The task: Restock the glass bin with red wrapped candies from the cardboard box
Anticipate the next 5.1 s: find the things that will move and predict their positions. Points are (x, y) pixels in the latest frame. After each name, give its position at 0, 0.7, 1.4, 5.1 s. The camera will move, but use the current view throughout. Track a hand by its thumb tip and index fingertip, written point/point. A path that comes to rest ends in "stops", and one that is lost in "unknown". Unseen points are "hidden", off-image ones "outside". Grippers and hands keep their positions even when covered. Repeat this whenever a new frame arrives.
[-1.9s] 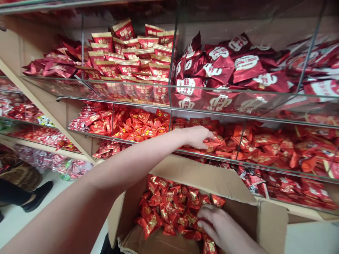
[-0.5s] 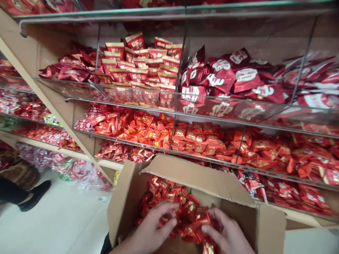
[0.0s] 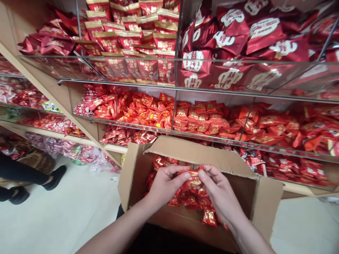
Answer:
red wrapped candies with gold print: (193, 178) (194, 173) (184, 170) hidden
left hand: (191, 177)/(192, 171) (185, 166)/(187, 163) (190, 172)/(181, 153) (171, 197)/(176, 185)
right hand: (199, 173)/(198, 172) (200, 176)/(198, 176) (197, 178)/(196, 180) (189, 205)/(179, 194)

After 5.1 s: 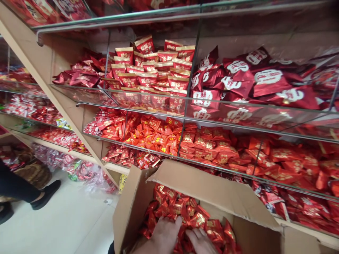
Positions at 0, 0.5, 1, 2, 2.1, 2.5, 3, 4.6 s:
red wrapped candies with gold print: hidden (191, 235) (195, 244) (193, 235) (194, 234) (199, 207) (199, 203) (215, 133)
left hand: (176, 239)/(182, 221) outside/(193, 219) (201, 252)/(200, 218) (185, 211)/(204, 226) (187, 212)/(205, 232) (211, 230)/(209, 210) (199, 207)/(199, 200) (211, 130)/(209, 125)

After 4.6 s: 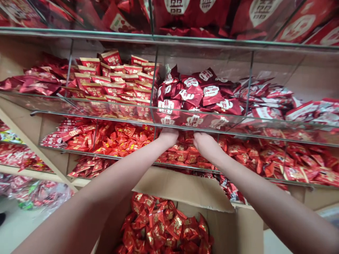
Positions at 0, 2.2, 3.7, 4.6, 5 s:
red wrapped candies with gold print: (185, 139) (189, 152) hidden hidden hidden
red wrapped candies with gold print: hidden hidden (179, 238) (168, 234) (161, 223)
left hand: (182, 136)/(180, 132) (186, 156)/(185, 156) outside/(175, 220) (166, 228)/(166, 224) (161, 228)/(159, 207)
right hand: (196, 139)/(195, 141) (193, 153)/(193, 154) (183, 241)/(180, 225) (171, 240)/(168, 230) (168, 233)/(165, 224)

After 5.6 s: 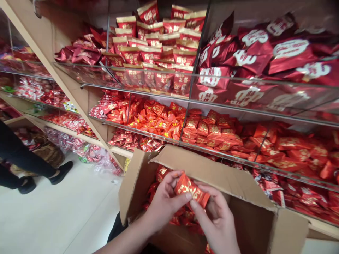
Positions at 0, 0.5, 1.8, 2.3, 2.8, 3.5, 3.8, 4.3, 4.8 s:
red wrapped candies with gold print: (191, 190) (181, 190) hidden hidden hidden (215, 166) (240, 137) (233, 131) (238, 135)
left hand: (193, 196)/(186, 175) (182, 189)/(179, 175) unknown
right hand: (194, 202)/(198, 189) (194, 195)/(195, 200) (203, 118)/(202, 118) (218, 122)/(214, 120) (219, 119)/(213, 116) (234, 180)/(221, 167) (252, 137)/(250, 138) (246, 136)/(244, 141) (250, 137)/(247, 141)

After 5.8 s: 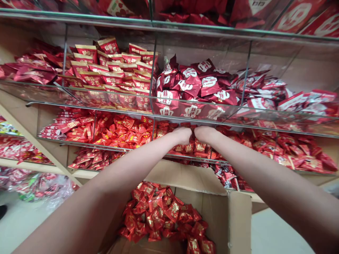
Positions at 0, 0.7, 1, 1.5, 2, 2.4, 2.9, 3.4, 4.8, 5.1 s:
red wrapped candies with gold print: (194, 138) (195, 147) (194, 149) (184, 146) (179, 141) (178, 141) (179, 140) (189, 141) hidden hidden
left hand: (191, 143)/(189, 141) (188, 153)/(187, 155) (186, 152)/(186, 152) (176, 151)/(177, 151) (172, 148)/(170, 151) (170, 150)/(168, 151) (173, 147)/(172, 144) (183, 147)/(180, 144) (143, 241)/(151, 234) (141, 237)/(150, 231)
right hand: (193, 139)/(194, 136) (201, 148)/(199, 152) (202, 150)/(201, 154) (192, 152)/(191, 154) (183, 153)/(181, 156) (185, 152)/(182, 155) (185, 145)/(184, 145) (201, 146)/(200, 145) (185, 155)/(184, 156) (178, 240)/(169, 225)

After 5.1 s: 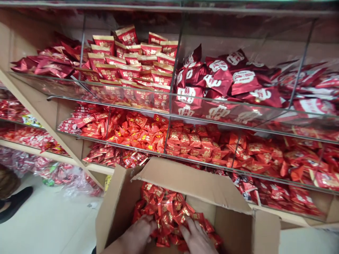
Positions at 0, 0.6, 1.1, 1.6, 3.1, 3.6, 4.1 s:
red wrapped candies with gold print: (168, 226) (178, 228) (177, 222) (177, 204) (205, 132) (194, 134) (194, 137)
left hand: (150, 241)/(159, 235) (177, 216)/(176, 210) (180, 227)/(180, 216) (185, 213)/(173, 179) (166, 247)/(167, 239) unknown
right hand: (188, 250)/(179, 232) (189, 220)/(188, 231) (188, 230)/(187, 219) (195, 221)/(193, 204) (203, 128)/(202, 128) (190, 130)/(190, 126) (192, 133)/(189, 133)

